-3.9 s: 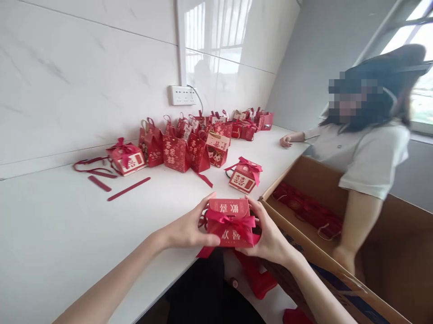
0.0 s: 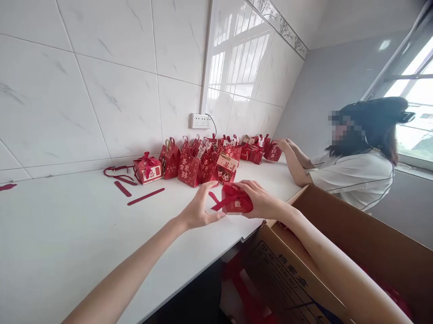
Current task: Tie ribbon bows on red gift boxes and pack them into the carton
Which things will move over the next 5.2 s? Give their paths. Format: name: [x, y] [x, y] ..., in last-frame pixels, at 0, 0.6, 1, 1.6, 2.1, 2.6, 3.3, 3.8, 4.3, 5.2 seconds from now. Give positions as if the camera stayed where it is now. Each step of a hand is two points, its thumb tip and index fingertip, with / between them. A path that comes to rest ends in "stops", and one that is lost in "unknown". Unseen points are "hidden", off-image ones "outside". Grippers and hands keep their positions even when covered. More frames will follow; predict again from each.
red gift box with ribbon bow: [236, 199] [230, 207] [232, 209] [222, 215] stops
left hand: [222, 213]/[218, 184] [221, 221]/[230, 193] [226, 225]/[231, 195] [221, 225]/[222, 199] [222, 198]/[208, 204] [207, 194]/[204, 212] [219, 208]/[207, 209] [217, 204]/[199, 207] [210, 207]/[197, 210] [209, 213]/[206, 207]
right hand: [243, 212]/[233, 184] [247, 213]/[246, 223] [236, 223]/[245, 244] [285, 224]/[297, 245] [254, 200]/[254, 203] [238, 203]/[242, 217] [240, 218]/[241, 218] [246, 215]/[242, 220] [246, 216]/[244, 221] [234, 208]/[238, 221]

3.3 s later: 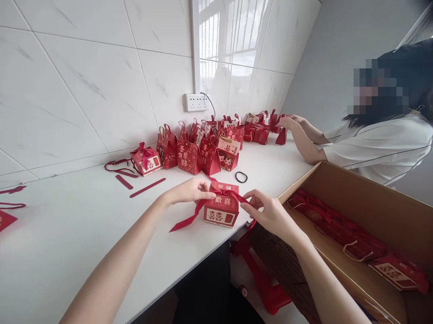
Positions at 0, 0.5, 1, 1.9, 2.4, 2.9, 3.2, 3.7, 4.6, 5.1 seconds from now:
red gift box with ribbon bow: [221, 204] [221, 203] [221, 205] [221, 205] [221, 204] [226, 209] [227, 213] [224, 213] stops
left hand: [218, 195]/[207, 196] [216, 191]/[198, 195] [209, 194]/[198, 198] [209, 200]/[206, 195] [214, 187]/[201, 194] [214, 194]/[205, 206] [215, 204]/[209, 214] [201, 199]/[205, 203] [225, 186]/[228, 190] [224, 195]/[225, 197]
right hand: [242, 203]/[243, 203] [249, 200]/[245, 205] [250, 200]/[247, 206] [235, 194]/[240, 206] [238, 198]/[243, 207] [249, 200]/[250, 207] [234, 192]/[232, 197] [225, 195]/[223, 194] [222, 197]/[220, 198] [226, 196]/[225, 197]

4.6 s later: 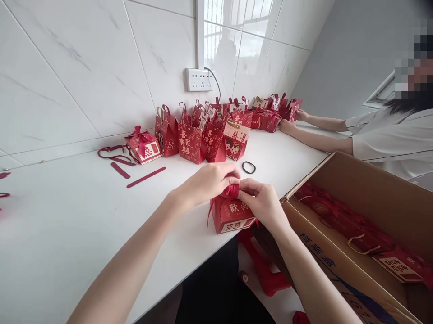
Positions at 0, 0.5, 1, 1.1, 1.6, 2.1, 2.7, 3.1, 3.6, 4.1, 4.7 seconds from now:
left hand: [236, 178]/[238, 183] [233, 188]/[233, 190] [241, 192]/[234, 198] [242, 192]/[234, 199] [237, 189]/[233, 200] [234, 191]/[229, 203] [223, 188]/[216, 199] [216, 204]/[215, 209] [224, 194]/[217, 225] [221, 200]/[212, 211] [218, 201]/[208, 211]
right hand: [232, 190]/[229, 191] [236, 189]/[235, 190] [237, 189]/[238, 194] [238, 190]/[237, 192] [244, 187]/[240, 185] [238, 196]/[235, 197] [245, 195]/[245, 202] [254, 192]/[251, 197] [252, 192]/[259, 205] [243, 196]/[247, 195] [252, 199]/[253, 198]

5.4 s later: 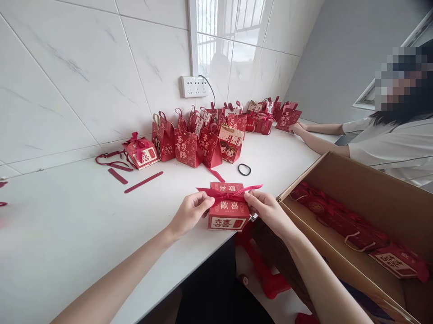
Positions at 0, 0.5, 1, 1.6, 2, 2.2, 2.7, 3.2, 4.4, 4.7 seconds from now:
left hand: [215, 198]/[204, 210] [214, 197]/[207, 208] [217, 199]/[208, 208] [215, 203]/[226, 199] stops
right hand: [243, 192]/[251, 207] [248, 192]/[256, 206] [257, 184]/[259, 191] [224, 185]/[223, 192] [229, 172]/[230, 180] [248, 208]/[247, 201] [243, 197]/[248, 206] [249, 200]/[249, 207] [245, 199]/[252, 201] [251, 195]/[257, 219]

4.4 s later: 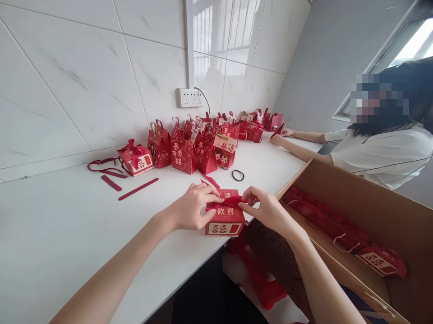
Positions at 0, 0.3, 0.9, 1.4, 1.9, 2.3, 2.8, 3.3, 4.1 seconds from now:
red gift box with ribbon bow: [225, 214] [225, 214] [225, 212] [226, 211] [226, 209] [224, 211] [227, 216] [231, 226] [226, 229]
left hand: [214, 209]/[224, 204] [213, 209]/[224, 203] [215, 206]/[198, 216] [210, 206]/[201, 215] [209, 191]/[202, 198] [223, 183]/[220, 186] [226, 192]/[214, 197] [230, 208]/[228, 204] [231, 216]/[234, 209]
right hand: [239, 203]/[246, 205] [245, 198]/[251, 222] [237, 205]/[248, 221] [242, 205]/[251, 219] [250, 205]/[247, 201] [226, 179]/[230, 187] [222, 187]/[229, 193] [231, 181]/[232, 195] [253, 241]/[238, 189]

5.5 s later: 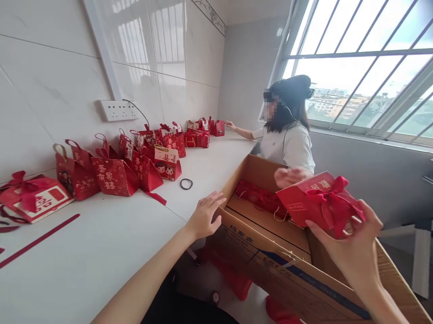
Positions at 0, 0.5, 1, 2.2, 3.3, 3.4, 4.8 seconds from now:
red gift box with ribbon bow: [319, 206] [304, 204] [253, 205] [241, 198] stops
red cartoon gift box with cream flap: [167, 163] [167, 163] [167, 163] [167, 163] [167, 163] [167, 163] [201, 161]
left hand: [218, 217]/[226, 202] [212, 220]/[226, 213] [209, 222]/[225, 213] [217, 224]/[224, 216] [223, 215]/[223, 218] [223, 214]/[223, 217] [225, 225]/[226, 212]
right hand: [305, 220]/[353, 196] [303, 205]/[320, 196] [246, 203]/[260, 201] [238, 200]/[247, 197] [243, 190]/[242, 190] [238, 181]/[238, 181] [207, 152]/[209, 153]

